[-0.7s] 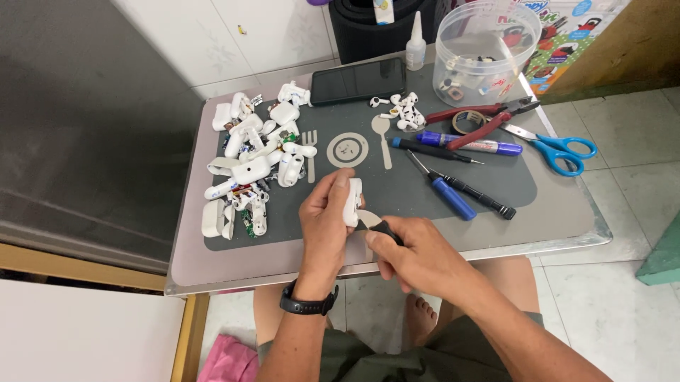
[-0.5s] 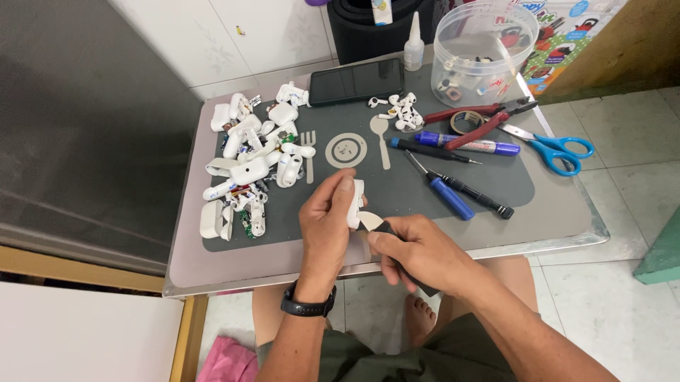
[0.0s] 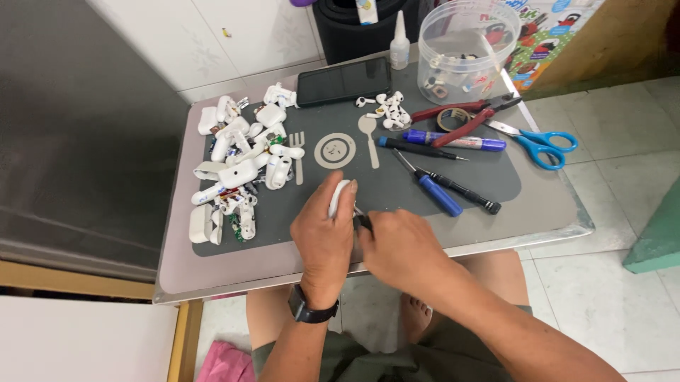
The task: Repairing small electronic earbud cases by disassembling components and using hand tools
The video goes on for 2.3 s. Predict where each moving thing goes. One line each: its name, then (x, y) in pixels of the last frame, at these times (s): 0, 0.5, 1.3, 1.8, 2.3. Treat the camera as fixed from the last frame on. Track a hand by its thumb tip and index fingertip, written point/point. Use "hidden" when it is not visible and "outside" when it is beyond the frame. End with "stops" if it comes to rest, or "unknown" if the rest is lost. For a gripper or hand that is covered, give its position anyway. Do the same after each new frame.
white earbud case shell: (339, 197) (309, 208) (290, 242) (278, 225) (266, 208)
black-handled pry knife: (364, 221) (398, 198) (408, 217) (409, 218) (406, 211)
left hand: (351, 185)/(338, 171) (291, 189)/(307, 181) (306, 244)/(297, 210) (283, 196)/(282, 190) (346, 229)/(342, 210)
right hand: (365, 228)/(376, 245) (382, 207)/(390, 231) (390, 217)/(384, 225) (391, 221)/(386, 229) (388, 214)/(381, 215)

